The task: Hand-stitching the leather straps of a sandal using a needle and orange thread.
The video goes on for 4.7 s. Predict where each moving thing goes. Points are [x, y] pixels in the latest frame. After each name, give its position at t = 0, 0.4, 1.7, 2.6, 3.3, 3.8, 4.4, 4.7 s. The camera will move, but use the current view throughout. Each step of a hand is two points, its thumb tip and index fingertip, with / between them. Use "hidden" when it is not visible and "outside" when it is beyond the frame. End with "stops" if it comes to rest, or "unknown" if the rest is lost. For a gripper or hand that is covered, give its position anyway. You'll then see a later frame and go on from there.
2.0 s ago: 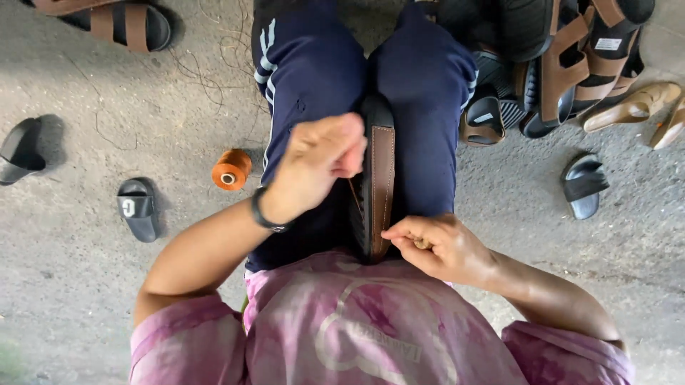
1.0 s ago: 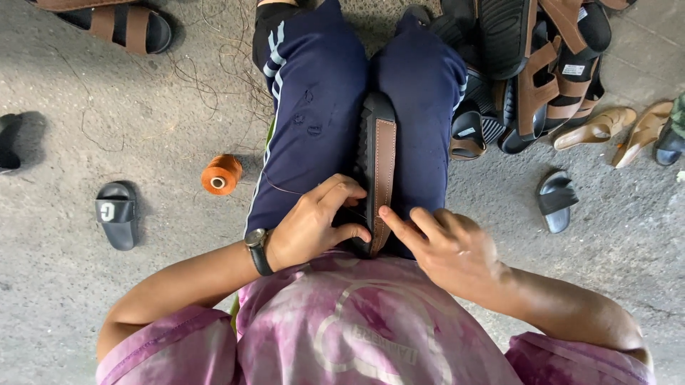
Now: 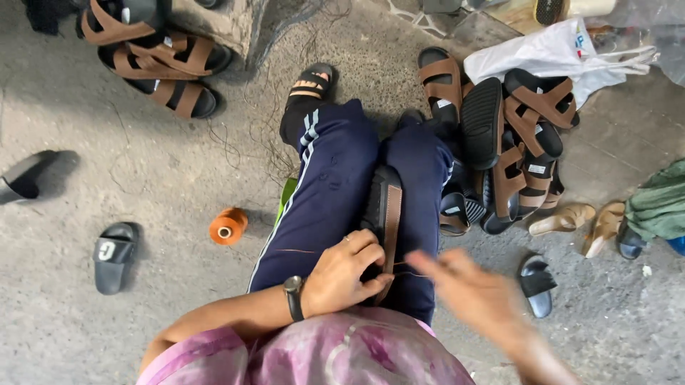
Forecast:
stitching needle awl: [394, 271] [394, 274] [412, 264] [411, 254] [393, 258] [395, 261] [397, 264] [405, 274]
orange thread strand: [398, 264] [314, 249] [368, 216] [309, 216] [297, 227] [279, 259] [308, 247] [413, 257]
left hand: [383, 275]/[376, 266] [390, 294]/[374, 292] [373, 162]/[378, 190] [374, 265]/[375, 225] [372, 269]/[346, 255] [371, 268]/[361, 252] [395, 289]/[378, 286] [363, 287]/[351, 288]
right hand: [447, 286]/[417, 255] [409, 282]/[403, 272] [394, 261]/[388, 259] [415, 263]/[389, 245] [392, 267]/[392, 246] [404, 271]/[388, 254] [410, 277]/[407, 267] [627, 242]/[643, 226]

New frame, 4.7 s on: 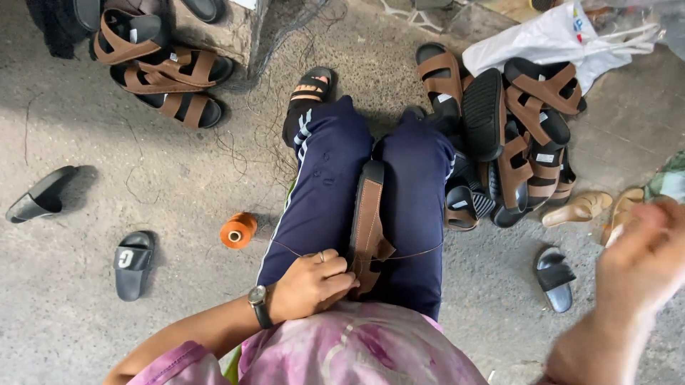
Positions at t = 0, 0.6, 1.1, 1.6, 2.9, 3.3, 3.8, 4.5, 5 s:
brown leather sandal with black sole: [369, 228] [377, 220] [378, 214] [377, 223] [379, 202] [377, 203] [379, 201] [381, 204] [383, 208]
stitching needle awl: [403, 272] [416, 289] [416, 295] hidden [399, 235] [400, 238] hidden hidden [406, 249]
orange thread strand: [409, 255] [384, 281] [390, 296] [399, 254] [312, 198] [308, 199] [307, 203] [401, 254] [400, 258]
left hand: [360, 285]/[348, 286] [384, 280]/[375, 280] [391, 296]/[390, 285] [363, 268]/[340, 258] [365, 256]/[367, 208] [367, 256]/[366, 211] [370, 258]/[364, 213] [381, 246]/[380, 239] [379, 265]/[375, 262]
right hand: [628, 232]/[644, 215] [397, 292]/[392, 291] [396, 299]/[398, 297] [496, 240]/[483, 207] [406, 247]/[381, 230] [403, 245]/[379, 229] [381, 253]/[382, 236] [430, 270]/[403, 243] [435, 264]/[422, 253]

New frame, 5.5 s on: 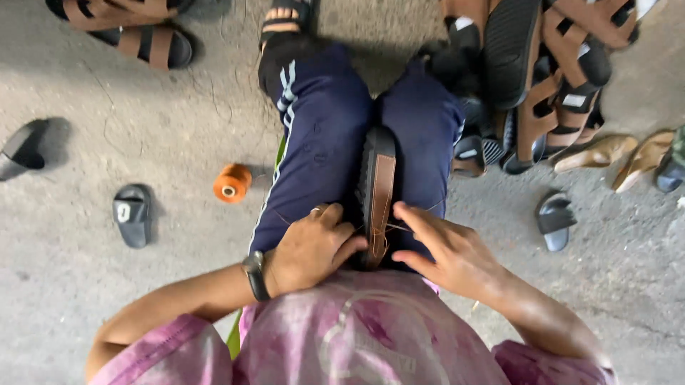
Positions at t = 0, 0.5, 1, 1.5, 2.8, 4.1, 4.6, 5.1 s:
stitching needle awl: [399, 227] [411, 237] [403, 214] hidden [389, 230] hidden [410, 230] [402, 206]
orange thread strand: [380, 237] [356, 189] [299, 172] [291, 185] [293, 215] [384, 227] [357, 178] [295, 171]
left hand: [365, 244]/[344, 235] [359, 126]/[352, 171] [363, 232]/[360, 188] [369, 230]/[365, 191] [380, 254]/[376, 249] [352, 230]/[335, 226] [358, 99]/[366, 139] [359, 226]/[359, 179]
right hand: [399, 250]/[398, 211] [387, 231]/[380, 226] [408, 225]/[380, 210] [394, 232]/[381, 214] [406, 243]/[398, 229] [496, 226]/[497, 196] [391, 223]/[381, 218] [406, 218]/[379, 201]

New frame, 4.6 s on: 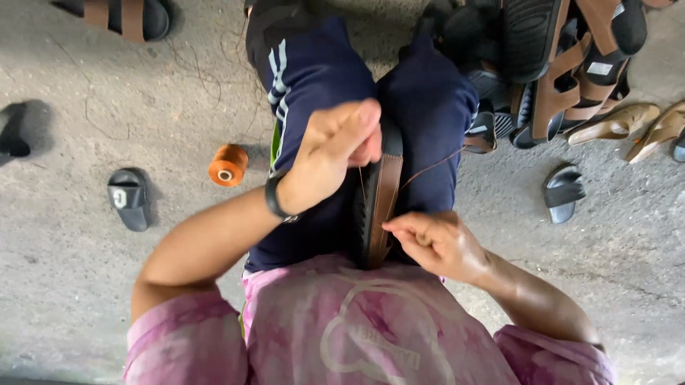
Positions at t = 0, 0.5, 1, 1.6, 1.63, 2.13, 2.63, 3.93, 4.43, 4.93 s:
brown leather sandal with black sole: [378, 197] [381, 193] [386, 190] [378, 191] [379, 191] [379, 188] [384, 195] [385, 191] [388, 187] [380, 193]
stitching needle awl: [420, 238] [412, 214] [406, 217] [401, 221] [399, 223] hidden hidden [421, 213] [412, 214] [404, 216]
orange thread strand: [362, 187] [293, 178] [291, 182] [354, 216] [357, 216] [389, 241] [395, 224] [302, 162] [289, 171] [360, 203]
left hand: [364, 102]/[372, 147] [364, 235]/[364, 187] [375, 236]/[371, 192] [352, 225]/[351, 216] [357, 232]/[353, 214] [377, 235]/[383, 235] [378, 251]/[368, 222] [376, 226]/[373, 187] [371, 225]/[357, 194] [352, 207]/[348, 196]
right hand: [398, 230]/[388, 225] [415, 226]/[386, 210] [404, 230]/[387, 212] [390, 228]/[395, 206] [388, 230]/[389, 207] [425, 245]/[406, 235] [572, 198]/[547, 197] [422, 218]/[394, 199] [392, 214]/[395, 198] [394, 221]/[395, 200]

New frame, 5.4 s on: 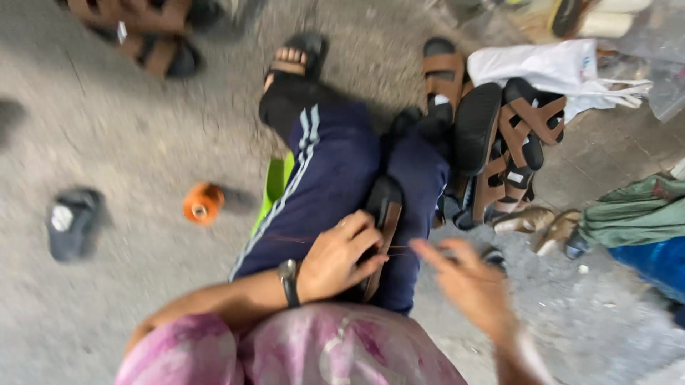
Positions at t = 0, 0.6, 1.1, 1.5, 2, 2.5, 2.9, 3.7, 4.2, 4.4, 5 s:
stitching needle awl: hidden hidden [403, 268] [425, 265] [419, 236] [417, 239] hidden hidden [404, 248] [398, 252] [384, 260]
orange thread strand: [398, 249] [424, 249] [387, 256] [401, 248] [376, 201] [319, 191] [315, 192] [367, 236] [315, 219] [415, 238] [413, 244]
left hand: [383, 256]/[377, 249] [396, 276]/[389, 270] [384, 268]/[359, 235] [406, 199]/[415, 222] [362, 171]/[373, 151] [376, 246]/[381, 208] [378, 247]/[381, 208] [366, 242]/[362, 228] [394, 258]/[390, 254] [385, 269]/[373, 266] [387, 268]/[377, 266]
right hand: [445, 274]/[418, 244] [491, 254]/[486, 243] [398, 276]/[402, 245] [404, 266]/[399, 261] [419, 244]/[398, 227] [417, 243]/[395, 225] [405, 248]/[390, 232] [394, 251]/[390, 232] [418, 258]/[409, 248] [460, 263]/[451, 255] [407, 265]/[399, 256]

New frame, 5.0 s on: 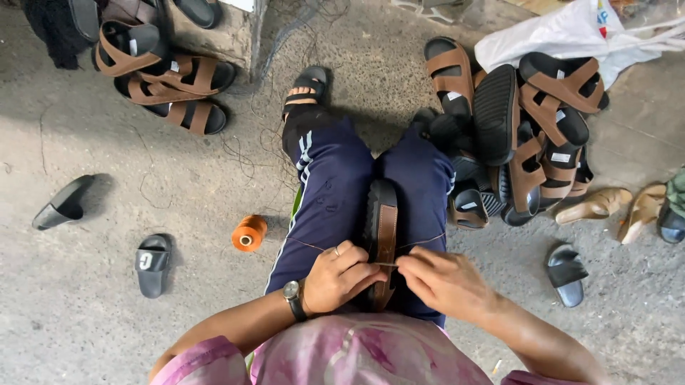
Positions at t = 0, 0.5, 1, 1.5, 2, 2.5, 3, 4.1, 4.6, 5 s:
brown leather sandal with black sole: [381, 241] [382, 235] [383, 233] [383, 236] [381, 238] [380, 230] [383, 227] [380, 234] stops
stitching needle awl: [389, 264] [409, 252] [397, 246] [414, 254] [431, 263] [416, 228] [416, 233] hidden [397, 246] hidden
orange thread strand: [412, 244] [417, 240] [385, 249] [400, 242] [386, 238] [365, 218] [323, 189] [376, 235] [313, 235] [389, 242]
left hand: [385, 270]/[375, 270] [384, 269]/[378, 268] [380, 271]/[378, 265] [373, 263]/[354, 230] [376, 174]/[394, 200] [355, 199]/[358, 169] [380, 245]/[377, 204] [374, 246]/[370, 230] [380, 256]/[383, 257] [379, 273]/[366, 242]
right hand: [412, 266]/[404, 259] [437, 254]/[428, 249] [412, 250]/[407, 247] unknown

